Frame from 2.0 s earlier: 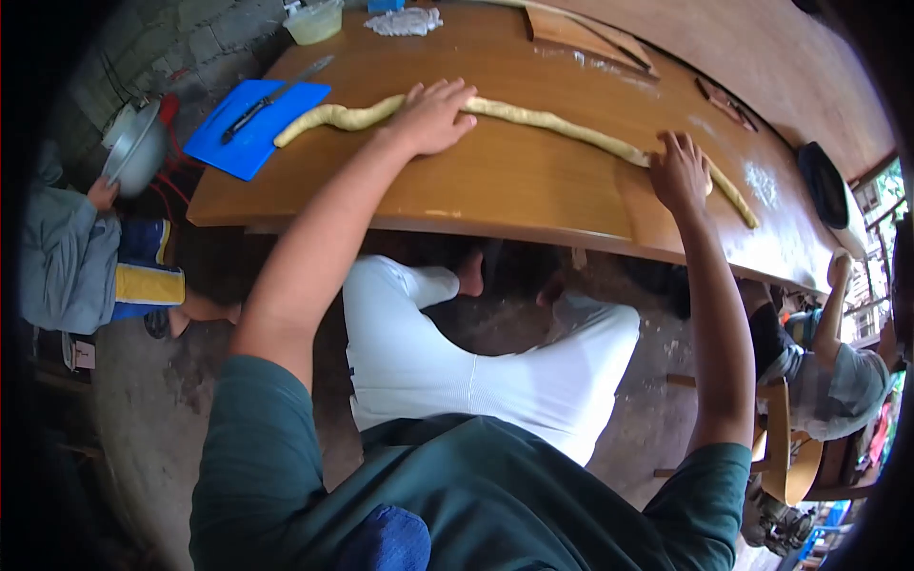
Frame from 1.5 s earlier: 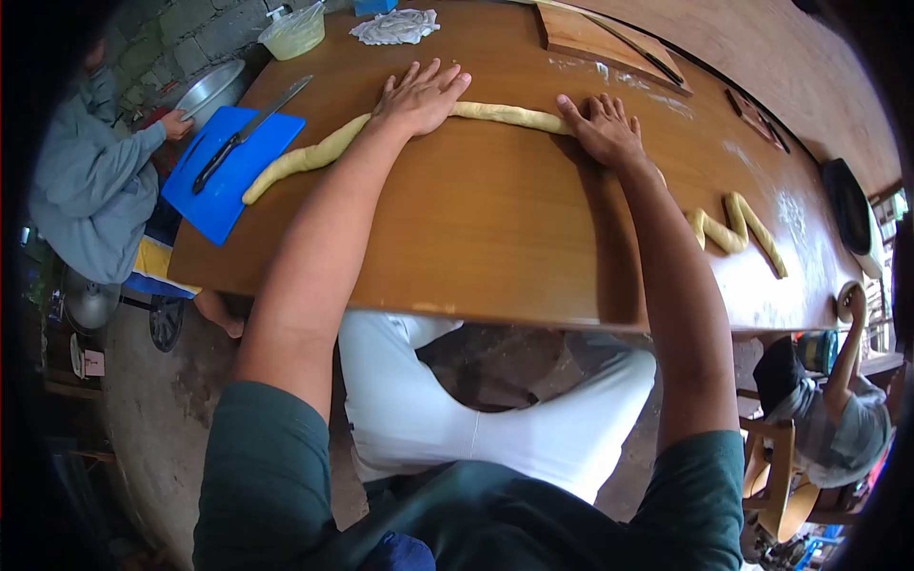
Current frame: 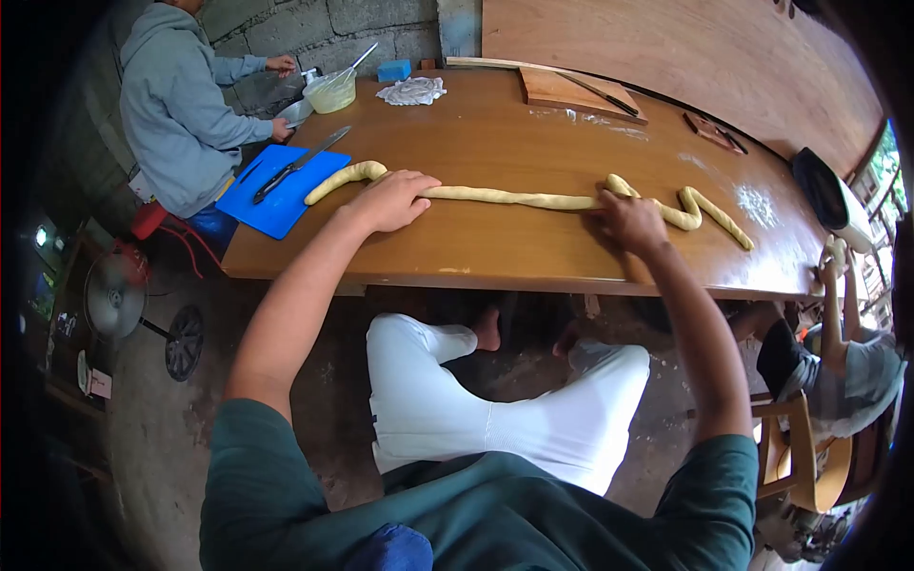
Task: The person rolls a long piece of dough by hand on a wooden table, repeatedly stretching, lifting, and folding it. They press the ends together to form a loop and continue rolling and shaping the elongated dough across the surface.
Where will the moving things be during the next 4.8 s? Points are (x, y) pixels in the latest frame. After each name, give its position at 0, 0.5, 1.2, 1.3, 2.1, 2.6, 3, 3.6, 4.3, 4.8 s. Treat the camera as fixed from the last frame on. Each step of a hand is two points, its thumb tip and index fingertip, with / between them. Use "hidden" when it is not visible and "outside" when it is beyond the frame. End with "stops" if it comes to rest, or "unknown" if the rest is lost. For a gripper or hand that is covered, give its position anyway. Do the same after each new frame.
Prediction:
long yellow dough rope: (557, 201) (582, 200) (538, 162) (544, 164) (590, 188) (607, 196) (605, 189) (605, 180) stops
left hand: (428, 204)/(435, 186) (461, 200)/(459, 168) (408, 115)/(393, 108) (411, 129)/(394, 118) (449, 219)/(451, 205) (503, 192)/(494, 166) (510, 122)/(493, 116) (506, 128)/(492, 112) (456, 202)/(455, 196) (483, 202)/(476, 173)
right hand: (597, 218)/(602, 199) (513, 210)/(532, 184) (439, 111)/(465, 108) (428, 121)/(440, 117) (587, 216)/(586, 198) (504, 181)/(533, 161) (517, 126)/(541, 121) (512, 122)/(524, 126) (545, 214)/(555, 206) (484, 196)/(508, 172)

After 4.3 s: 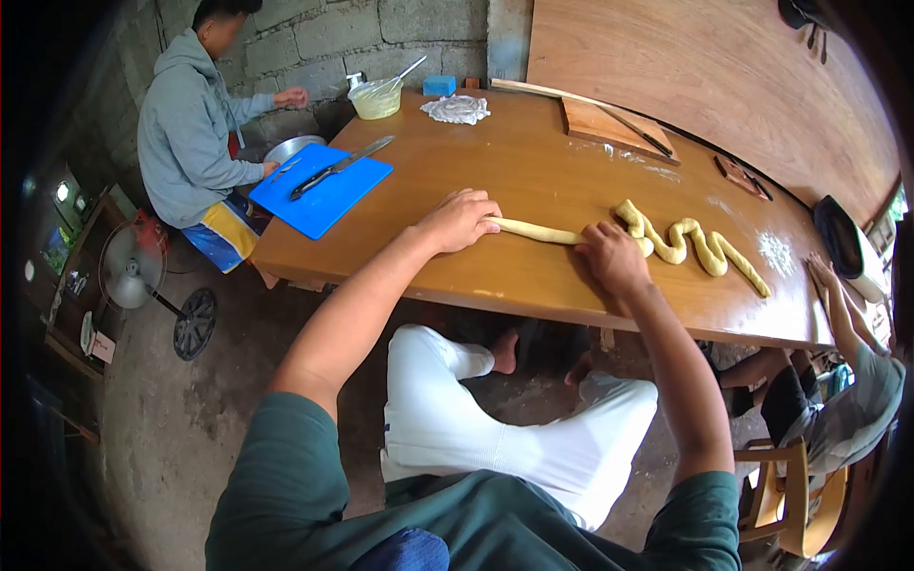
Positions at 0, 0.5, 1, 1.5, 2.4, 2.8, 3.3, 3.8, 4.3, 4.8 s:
long yellow dough rope: (633, 218) (635, 223) (631, 219) (629, 218) (622, 213) (610, 215) (592, 191) (541, 170) (596, 194) (569, 213)
left hand: (497, 227)/(495, 221) (522, 230)/(517, 201) (536, 158)/(524, 143) (539, 168)/(530, 154) (401, 204)/(398, 198) (524, 226)/(526, 194) (518, 154)/(505, 139) (521, 134)/(511, 125) (522, 171)/(512, 154) (504, 224)/(497, 217)
right hand: (580, 248)/(590, 241) (524, 224)/(548, 203) (541, 147)/(559, 146) (542, 153)/(553, 159) (567, 234)/(573, 218) (551, 195)/(555, 187) (521, 147)/(543, 142) (528, 128)/(539, 135) (533, 171)/(547, 161) (582, 217)/(599, 205)

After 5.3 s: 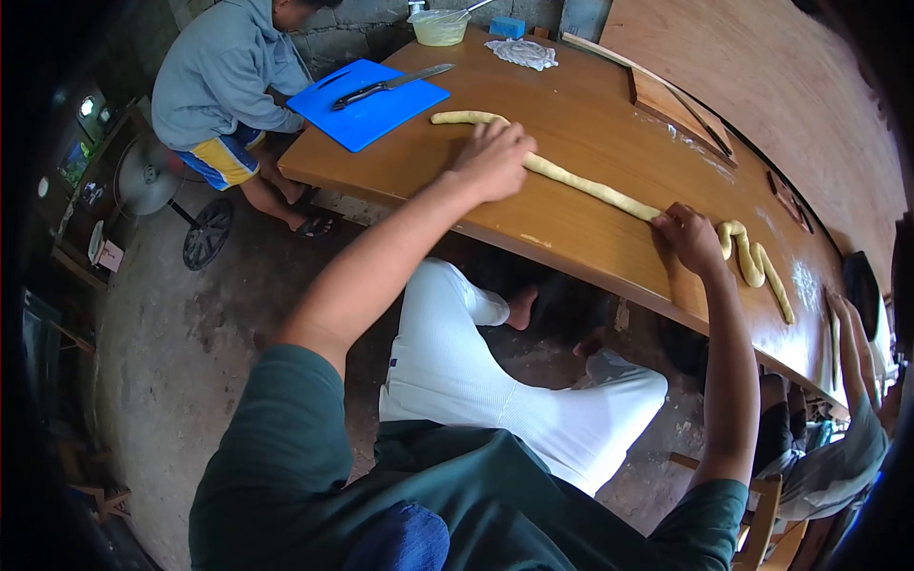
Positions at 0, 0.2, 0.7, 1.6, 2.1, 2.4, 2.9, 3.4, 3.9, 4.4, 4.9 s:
long yellow dough rope: (628, 206) (640, 202) (643, 172) (644, 179) (639, 205) (622, 187) (636, 203) (621, 209) (593, 181) (590, 163) (593, 158)
left hand: (517, 164)/(528, 151) (613, 216)/(621, 179) (640, 132)/(630, 112) (637, 165)/(627, 141) (580, 194)/(577, 183) (514, 156)/(516, 142) (611, 196)/(618, 171) (525, 167)/(543, 163) (669, 226)/(665, 199) (666, 156)/(657, 120) (661, 162)/(654, 135)
right hand: (658, 221)/(668, 219) (660, 204)/(673, 196) (666, 152)/(675, 158) (660, 158)/(667, 159) (666, 224)/(676, 209) (663, 215)/(673, 211) (650, 256)/(664, 237) (658, 266)/(682, 265) (663, 240)/(675, 222) (676, 162)/(685, 168) (675, 165)/(679, 169)

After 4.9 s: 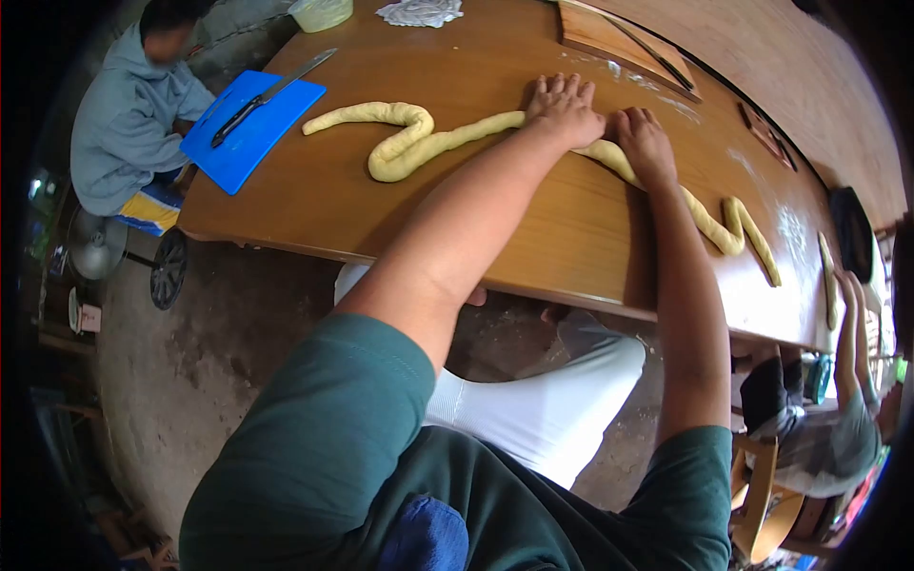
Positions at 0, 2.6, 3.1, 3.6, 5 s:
long yellow dough rope: (510, 120) hidden hidden outside (588, 66)

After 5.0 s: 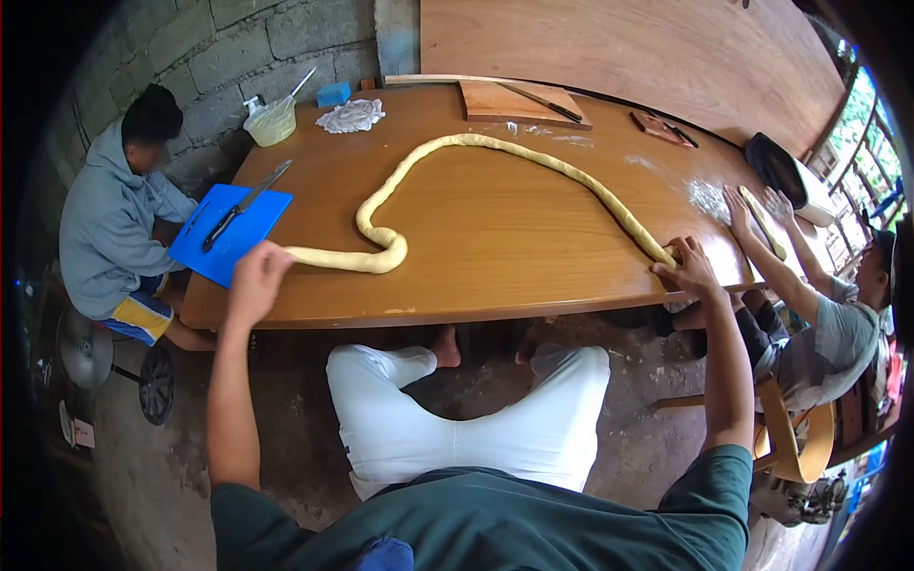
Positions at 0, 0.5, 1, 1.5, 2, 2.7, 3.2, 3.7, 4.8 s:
long yellow dough rope: (478, 140) (428, 148) (435, 145) (442, 146) (486, 149) (462, 146) (472, 146) (469, 139) (443, 139)
left hand: (281, 256)/(275, 256) (184, 243)/(192, 251) (192, 211)/(197, 223) (399, 283)/(388, 269) (451, 341)/(456, 314) (235, 269)/(249, 254) (463, 236)/(455, 229) (476, 164)/(472, 161) (478, 159)/(482, 163)
right hand: (655, 269)/(673, 249) (700, 276)/(689, 289) (780, 215)/(780, 214) (533, 286)/(534, 263) (469, 327)/(479, 310) (760, 253)/(741, 255) (480, 241)/(485, 227) (480, 176)/(486, 165) (500, 155)/(489, 166)

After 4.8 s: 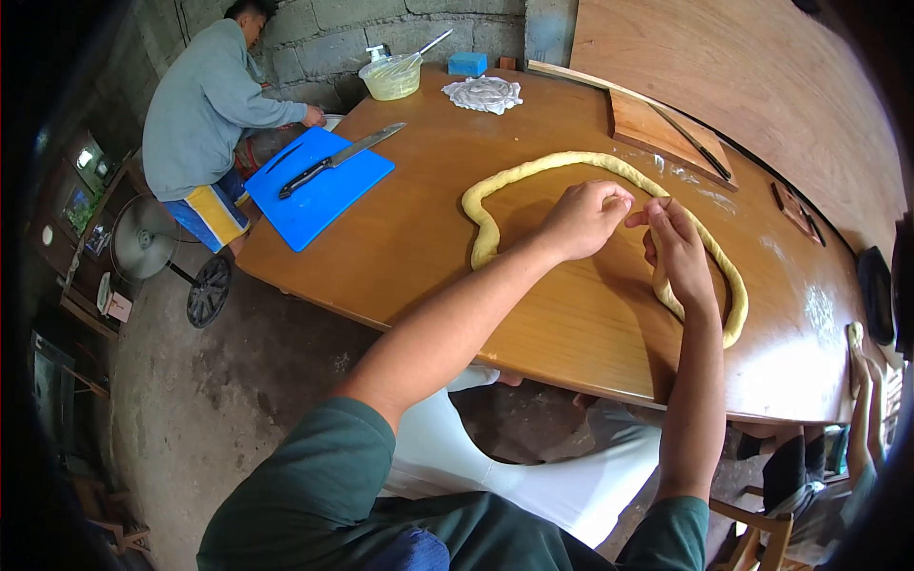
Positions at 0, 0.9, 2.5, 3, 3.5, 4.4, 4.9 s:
long yellow dough rope: (593, 158) (599, 161) hidden hidden (596, 241) (653, 269) (607, 244)
left hand: (629, 199)/(629, 203) (627, 185)/(610, 213) unknown

